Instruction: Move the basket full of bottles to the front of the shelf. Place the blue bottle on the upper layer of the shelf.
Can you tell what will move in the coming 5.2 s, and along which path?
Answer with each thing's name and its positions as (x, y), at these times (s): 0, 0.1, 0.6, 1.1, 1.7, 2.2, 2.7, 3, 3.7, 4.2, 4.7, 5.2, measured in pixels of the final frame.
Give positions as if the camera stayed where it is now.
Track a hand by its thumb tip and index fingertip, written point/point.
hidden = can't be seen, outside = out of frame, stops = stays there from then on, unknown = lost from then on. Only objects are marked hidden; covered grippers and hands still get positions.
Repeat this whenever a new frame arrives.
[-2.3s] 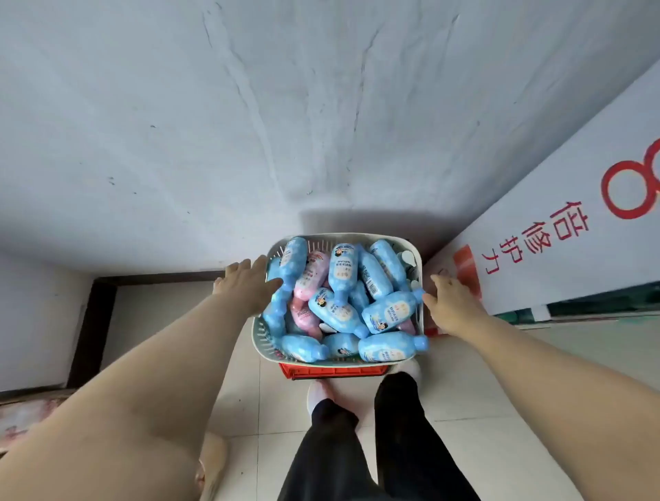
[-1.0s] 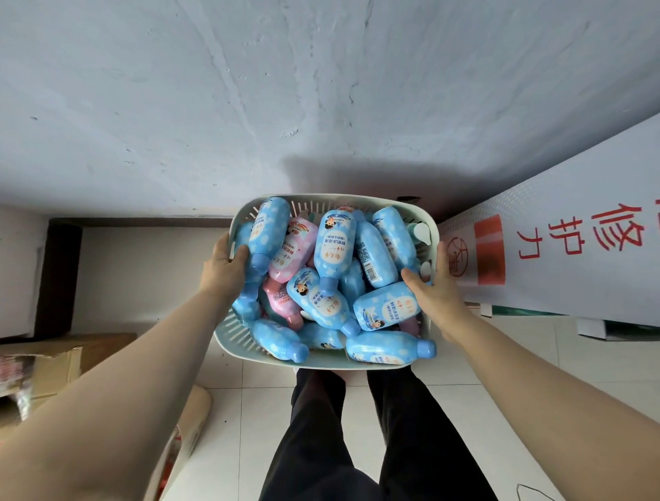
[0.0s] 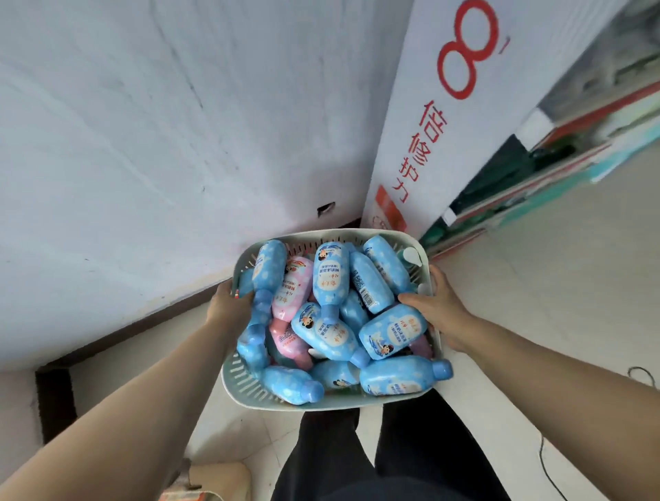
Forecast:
pale plastic basket: (330, 320) (360, 335) (590, 399) outside outside outside outside outside outside outside outside outside
blue bottle: (268, 271) (304, 277) (571, 321) outside outside outside outside outside outside outside outside outside
blue bottle: (330, 277) (365, 289) (613, 349) outside outside outside outside outside outside outside outside outside
blue bottle: (328, 335) (356, 348) (592, 410) outside outside outside outside outside outside outside outside outside
blue bottle: (393, 331) (423, 351) (653, 431) outside outside outside outside outside outside outside outside outside
blue bottle: (291, 384) (315, 397) (544, 448) outside outside outside outside outside outside outside stops
blue bottle: (402, 375) (428, 399) (659, 491) outside outside outside outside outside outside outside outside outside
blue bottle: (388, 264) (423, 283) outside outside outside outside outside outside outside outside outside outside
left hand: (254, 292)/(242, 283) (287, 298)/(276, 287) (517, 331)/(494, 318) outside outside outside outside outside outside outside outside outside
right hand: (396, 298)/(415, 264) (433, 318)/(452, 288) outside outside outside outside outside outside outside outside outside outside

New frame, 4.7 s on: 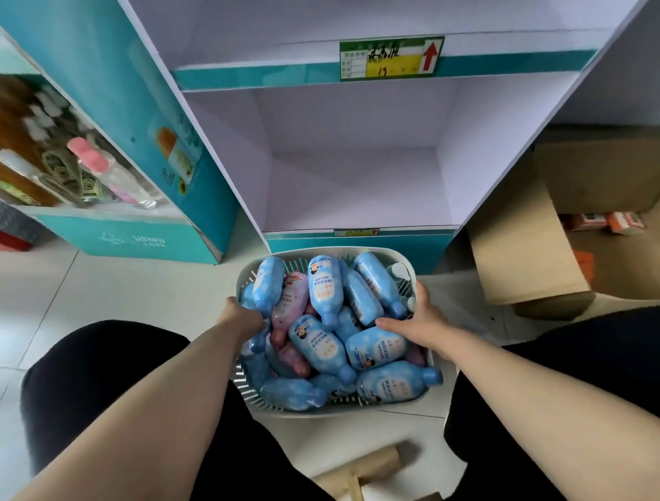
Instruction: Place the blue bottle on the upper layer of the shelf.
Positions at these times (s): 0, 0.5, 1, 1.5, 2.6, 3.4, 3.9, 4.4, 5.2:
pale plastic basket: (332, 331) (339, 307) stops
blue bottle: (268, 284) (277, 292) (271, 319) (275, 288) (279, 272) (311, 288) outside outside outside
blue bottle: (325, 288) (336, 294) (336, 294) (335, 292) (340, 273) (399, 272) outside (630, 54) (640, 39)
blue bottle: (377, 347) (388, 338) stops
left hand: (261, 326)/(236, 306) (267, 315)/(261, 290) (260, 309)/(265, 282) (265, 290)/(272, 265) (285, 278)/(273, 290) (312, 293)/(290, 241) (457, 0)/outside outside (518, 3)/outside
right hand: (374, 323)/(415, 280) (395, 327)/(404, 301) (408, 319)/(393, 307) (362, 307)/(336, 288) (331, 276)/(353, 252) (376, 280)/(419, 238) (654, 35)/outside (610, 29)/(658, 4) (605, 23)/outside

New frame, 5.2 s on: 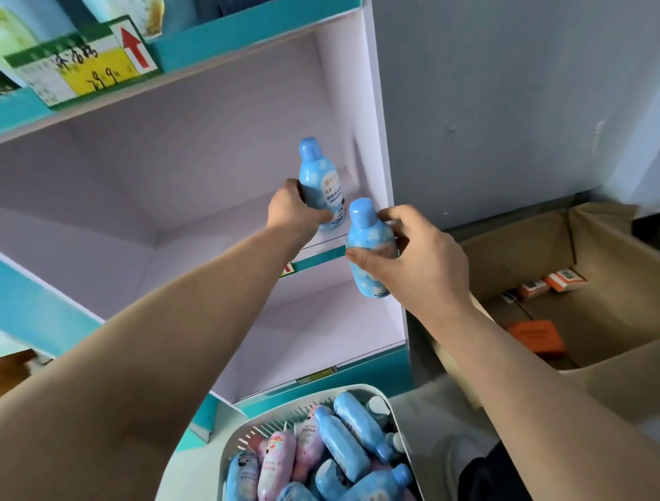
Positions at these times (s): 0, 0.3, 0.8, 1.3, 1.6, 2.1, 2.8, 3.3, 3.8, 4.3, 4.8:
blue bottle: (321, 186) (324, 165) (326, 147) (323, 142) stops
blue bottle: (370, 250) (374, 238) (378, 239) (368, 215) (348, 199) (320, 191) (334, 162) stops
blue bottle: (377, 487) (377, 487) (377, 487) (377, 487) (377, 487) (377, 487) (377, 487) (377, 487) (377, 487) (377, 487) outside
left hand: (335, 215)/(311, 194) (330, 190)/(314, 173) (329, 168)/(311, 156) (310, 202)/(322, 179) (354, 237)/(341, 202) (334, 208)/(310, 182) (343, 176)/(320, 160) (340, 175)/(314, 157) (278, 271)/(298, 256) (275, 490)/(285, 481) outside/(295, 475)
right hand: (346, 249)/(377, 218) (351, 233)/(381, 210) (358, 233)/(385, 209) (342, 206)/(379, 182) (315, 186)/(356, 162) (381, 248)/(375, 219) (377, 252)/(385, 215) (378, 250)/(384, 219) (347, 342)/(338, 314) outside/(368, 466) outside/(374, 482)

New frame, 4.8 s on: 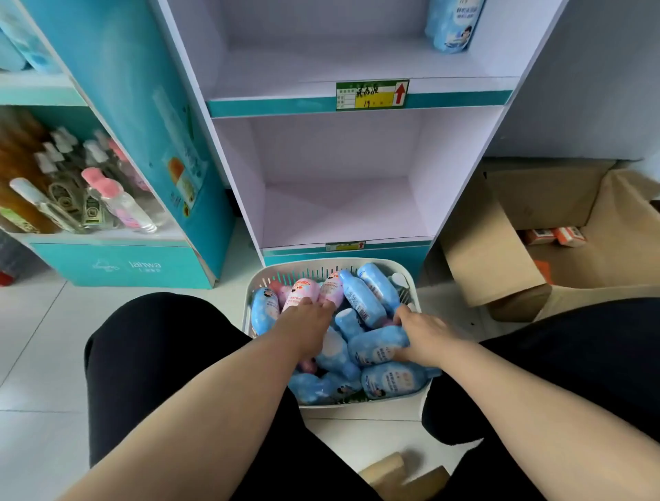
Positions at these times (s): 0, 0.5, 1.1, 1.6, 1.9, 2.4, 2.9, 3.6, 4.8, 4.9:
blue bottle: (333, 351) (336, 358) (329, 290) (379, 160) (426, 9) (449, 26) (450, 27) (467, 13) stops
blue bottle: (379, 345) (384, 322) (386, 299) (451, 174) (515, 107) (512, 106) (516, 114) (523, 100) (492, 30) (494, 29)
left hand: (315, 334)/(328, 306) (323, 351)/(342, 335) (342, 306)/(317, 288) (406, 168)/(365, 146) outside (488, 14)/(445, 11) (465, 59)/(440, 14) (497, 57)/(495, 27) (501, 33)/(477, 9) (503, 33)/(476, 6)
right hand: (389, 353)/(396, 324) (378, 326)/(380, 297) (385, 301)/(391, 275) (468, 160)/(488, 130) (549, 72)/(564, 47) (542, 73)/(555, 53) (540, 84)/(554, 61) (548, 72)/(556, 49) (494, 136)/(522, 81) (491, 138)/(517, 88)

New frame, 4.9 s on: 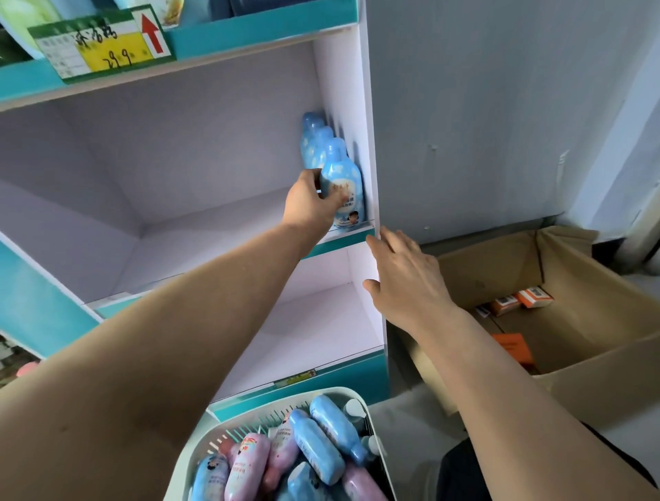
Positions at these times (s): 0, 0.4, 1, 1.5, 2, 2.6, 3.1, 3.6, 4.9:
blue bottle: outside outside outside outside outside outside (209, 474) (215, 238) (274, 174)
blue bottle: outside outside outside outside outside outside (280, 447) (313, 288) (314, 265)
left hand: (345, 192)/(322, 174) (298, 266)/(302, 247) (267, 491)/(273, 467) outside outside outside (191, 453)/(191, 437) (182, 207)/(181, 203) (285, 185)/(260, 168)
right hand: (362, 278)/(369, 231) (349, 320)/(344, 287) outside outside outside/(322, 498) outside/(292, 474) (278, 449)/(276, 386) (307, 287)/(313, 223) (308, 262)/(309, 220)

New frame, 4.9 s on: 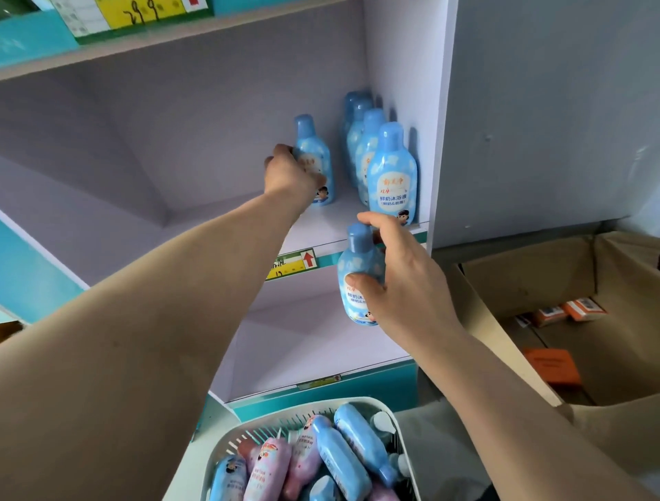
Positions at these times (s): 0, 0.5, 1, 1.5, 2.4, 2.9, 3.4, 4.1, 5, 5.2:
blue bottle: (311, 162) (308, 147) stops
blue bottle: (362, 276) (388, 281) (366, 266) (351, 260) (314, 168) (314, 160) (317, 177) stops
blue bottle: (363, 440) (363, 440) (363, 440) (363, 440) (363, 440) (363, 440) (363, 440) (353, 423) (324, 426) (310, 424)
left hand: (323, 175)/(295, 155) (315, 158)/(289, 144) (302, 180)/(297, 156) (364, 291)/(338, 244) (325, 178)/(305, 163) (323, 170)/(296, 158) (285, 266)/(271, 238) (254, 496)/(262, 464) (266, 471)/(274, 461) (281, 452)/(291, 456)
right hand: (353, 271)/(357, 221) (378, 281)/(384, 230) (357, 262)/(364, 201) (342, 255)/(354, 180) (354, 300)/(359, 246) (351, 285)/(358, 240) (340, 312)/(334, 268) (342, 479)/(339, 445) (299, 460)/(310, 419) (283, 471)/(297, 422)

